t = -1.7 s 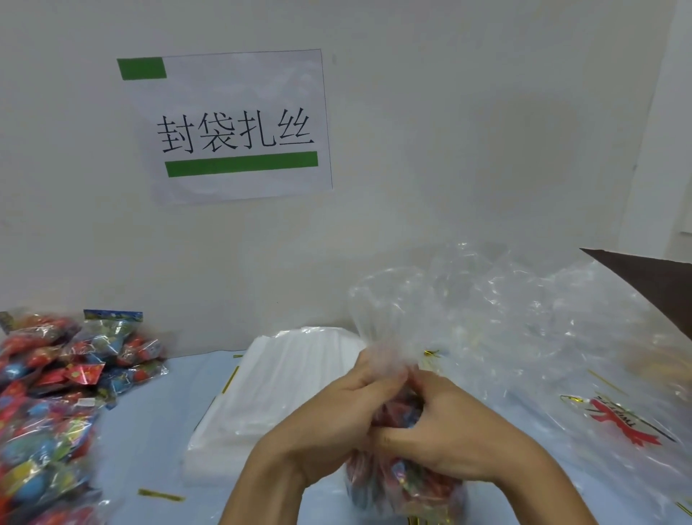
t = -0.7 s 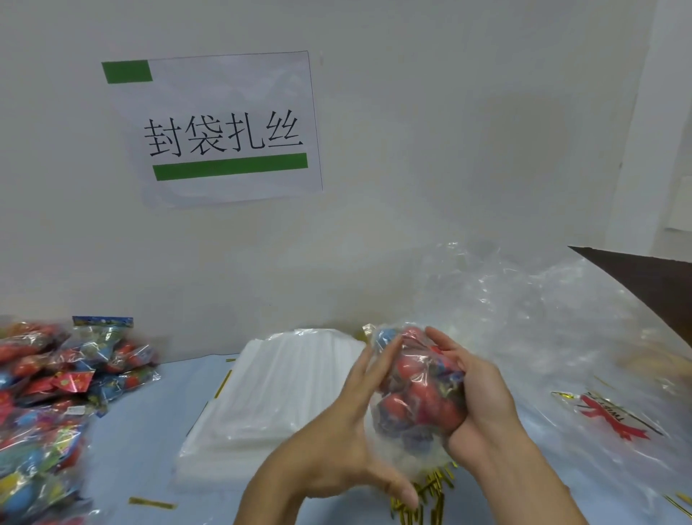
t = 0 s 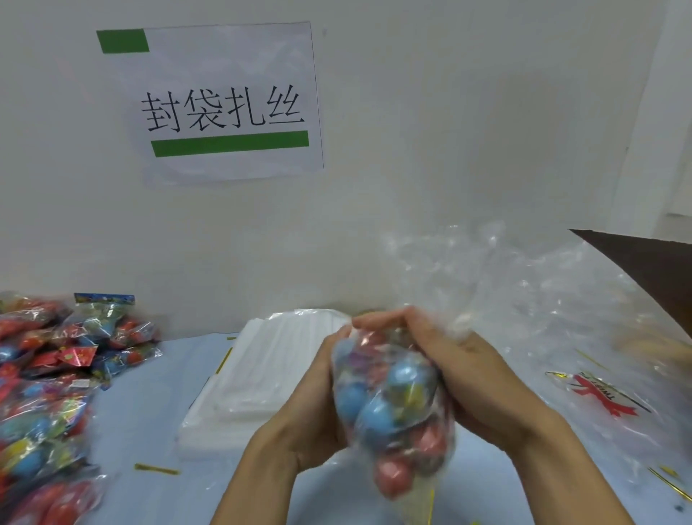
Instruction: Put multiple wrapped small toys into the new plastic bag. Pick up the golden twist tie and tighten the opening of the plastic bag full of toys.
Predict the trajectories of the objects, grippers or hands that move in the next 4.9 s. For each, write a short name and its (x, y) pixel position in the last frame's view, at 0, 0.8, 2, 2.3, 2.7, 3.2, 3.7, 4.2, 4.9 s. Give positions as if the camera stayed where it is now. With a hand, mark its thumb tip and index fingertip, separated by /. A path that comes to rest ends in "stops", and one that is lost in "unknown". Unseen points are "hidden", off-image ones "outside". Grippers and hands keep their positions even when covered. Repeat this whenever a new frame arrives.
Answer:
clear plastic bag full of colorful toys: (393, 406) (385, 411) (274, 402) (282, 415) (358, 428) (354, 425) (359, 444) (372, 444) (384, 435)
golden twist tie: hidden hidden (388, 479) (385, 385) (361, 346) (360, 350) (363, 370) (377, 376) (382, 365)
left hand: (371, 322)/(410, 352) (386, 329)/(382, 323) (249, 300)/(251, 302) (276, 311)/(280, 317) (356, 322)/(357, 305) (365, 318)/(364, 342) (386, 344)/(385, 358) (387, 365)/(376, 353) (376, 362)/(383, 360)
right hand: (402, 305)/(362, 321) (384, 340)/(357, 354) (375, 476)/(364, 471) (383, 387)/(377, 387) (355, 348)/(356, 347) (363, 367)/(357, 353) (364, 389)/(354, 378) (376, 381)/(367, 365) (386, 375)/(379, 369)

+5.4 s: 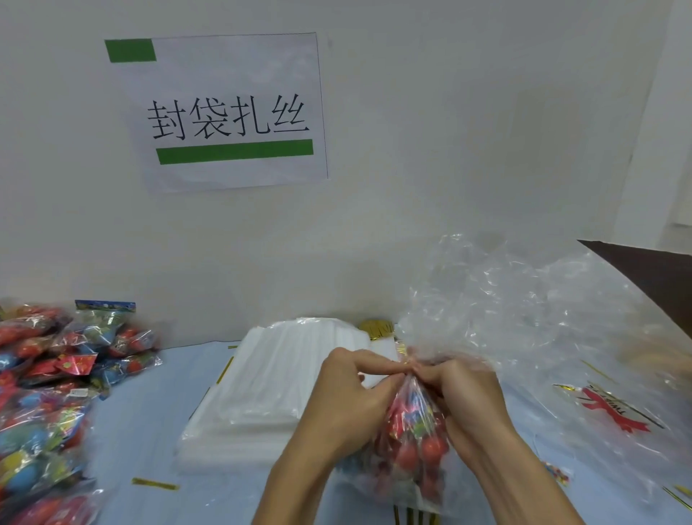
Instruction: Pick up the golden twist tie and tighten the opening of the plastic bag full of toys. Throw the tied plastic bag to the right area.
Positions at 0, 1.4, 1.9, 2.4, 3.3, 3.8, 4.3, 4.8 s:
clear plastic bag full of colorful toys: (408, 438) outside hidden hidden hidden hidden hidden hidden
transparent plastic bag: hidden (311, 385) (311, 385) (309, 381) (401, 348) (400, 401) (366, 398) (340, 406)
left hand: (402, 369)/(417, 366) (332, 318)/(344, 310) (300, 383)/(285, 382) (315, 365)/(318, 350) (305, 351)/(300, 322) (358, 327)/(345, 301) (306, 339)/(318, 340) (252, 354)/(262, 369)
right hand: (405, 374)/(401, 362) (487, 311)/(509, 289) (443, 387)/(427, 380) (373, 408)/(376, 421) (509, 193)/(486, 194) (381, 312)/(370, 320) (356, 313)/(352, 317) (425, 364)/(422, 379)

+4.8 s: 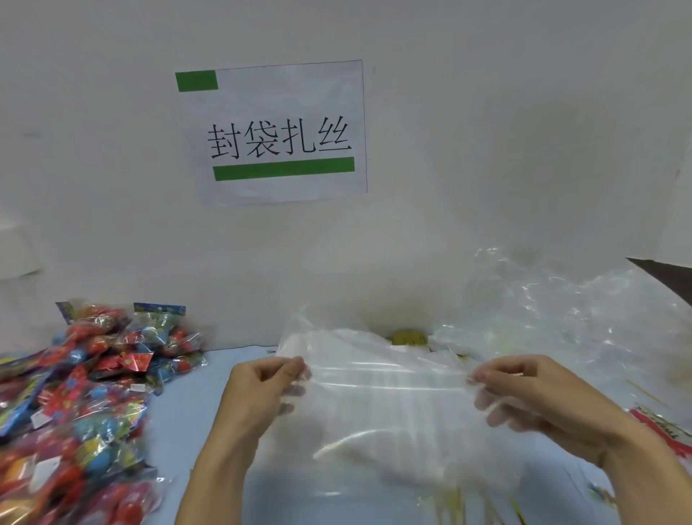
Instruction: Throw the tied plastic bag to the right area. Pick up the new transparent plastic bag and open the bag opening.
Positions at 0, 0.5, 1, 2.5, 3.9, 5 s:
transparent plastic bag: (389, 411) (396, 390) (390, 396) (382, 393) (414, 408) (414, 408)
bunch of wrapped small toy balls: (105, 438) (105, 438) (105, 438) (105, 438) (329, 386) (376, 340)
left hand: (300, 359)/(309, 374) (328, 353)/(314, 368) (322, 358)/(312, 378) (281, 376)/(290, 358) (316, 317)/(336, 327) (366, 325)/(364, 334)
right hand: (468, 376)/(465, 390) (472, 311)/(466, 320) (413, 358)/(412, 347) (428, 355)/(436, 372) (326, 348)/(300, 360) (374, 322)/(372, 325)

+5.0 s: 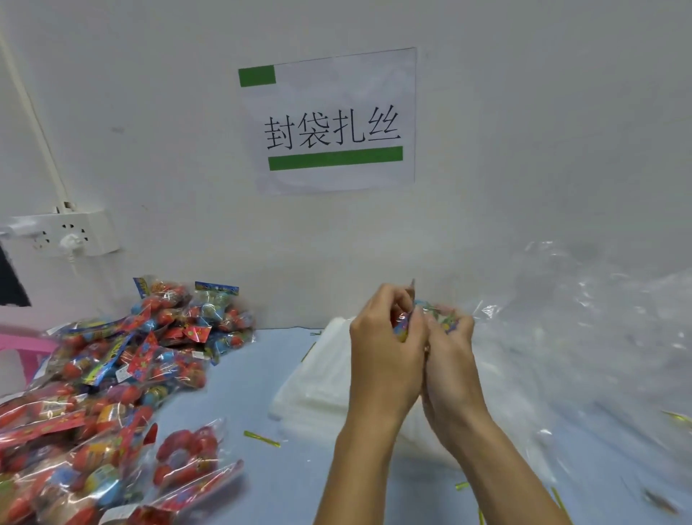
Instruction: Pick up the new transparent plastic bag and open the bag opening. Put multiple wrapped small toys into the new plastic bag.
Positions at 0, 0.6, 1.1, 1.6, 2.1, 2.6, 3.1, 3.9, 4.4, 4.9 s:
transparent plastic bag: (476, 384) (476, 384) (476, 384) (476, 384) (483, 381) (468, 375) (483, 350) (490, 331) (494, 305) (531, 320)
bunch of wrapped small toy balls: (424, 325) (415, 343) (422, 341) (437, 332) (551, 367) (550, 339) (480, 379) (514, 343) (506, 337) (497, 330)
left hand: (415, 309)/(413, 317) (385, 309)/(386, 297) (414, 311)/(411, 296) (383, 288)/(417, 299) (405, 363)/(420, 361) (388, 320)/(393, 327) (464, 327)/(463, 339) (489, 367)/(482, 351) (477, 339)/(491, 327) (481, 384)/(483, 306)
right hand: (422, 308)/(419, 311) (409, 322)/(391, 310) (415, 319)/(412, 308) (424, 314)/(428, 299) (519, 352)/(537, 345) (546, 332)/(507, 302) (457, 347)/(445, 359) (504, 323)/(510, 314) (437, 341)/(437, 334) (483, 271)/(488, 277)

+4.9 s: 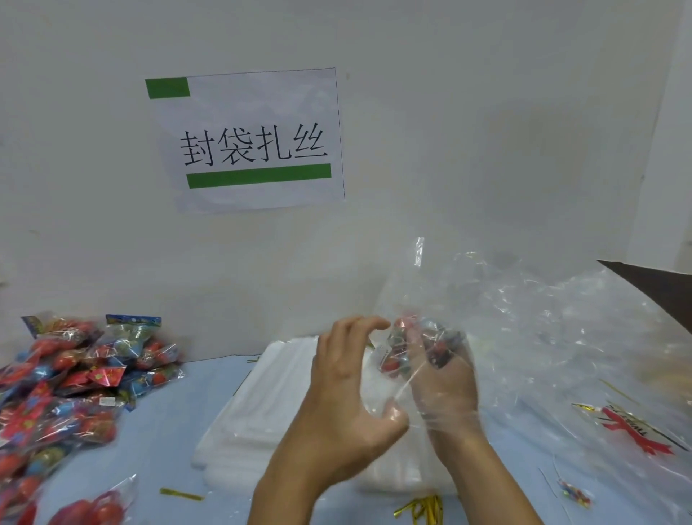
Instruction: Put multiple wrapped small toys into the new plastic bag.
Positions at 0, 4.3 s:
transparent plastic bag: (438, 341) (472, 380)
bunch of wrapped small toy balls: (419, 346) (434, 345)
left hand: (402, 407)/(402, 325) (354, 331)/(335, 320)
right hand: (404, 287)/(410, 293) (438, 307)/(417, 310)

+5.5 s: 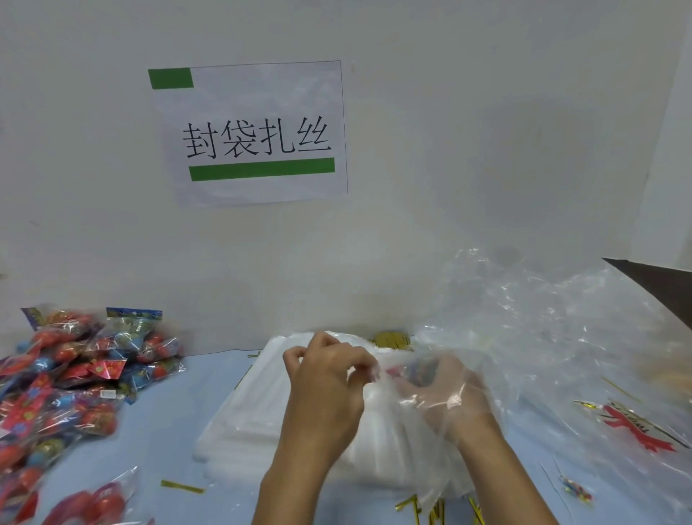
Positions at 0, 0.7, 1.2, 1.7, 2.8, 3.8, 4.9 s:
transparent plastic bag: (438, 406) (425, 405) (382, 404) (376, 396) (375, 372) (403, 394) (398, 398)
bunch of wrapped small toy balls: (422, 379) (404, 380) (380, 415) (381, 409) (367, 399) (386, 410) (393, 412)
left hand: (363, 373)/(381, 376) (373, 383)/(377, 351) (317, 367)/(347, 348) (329, 343)/(303, 354) (303, 322)/(312, 325) (365, 343)/(386, 348) (359, 339)/(377, 344)
right hand: (385, 372)/(403, 384) (374, 365)/(400, 369) (363, 372)/(382, 405) (397, 392)/(385, 371) (421, 346)/(410, 343) (415, 395)/(395, 416) (422, 379)/(425, 380)

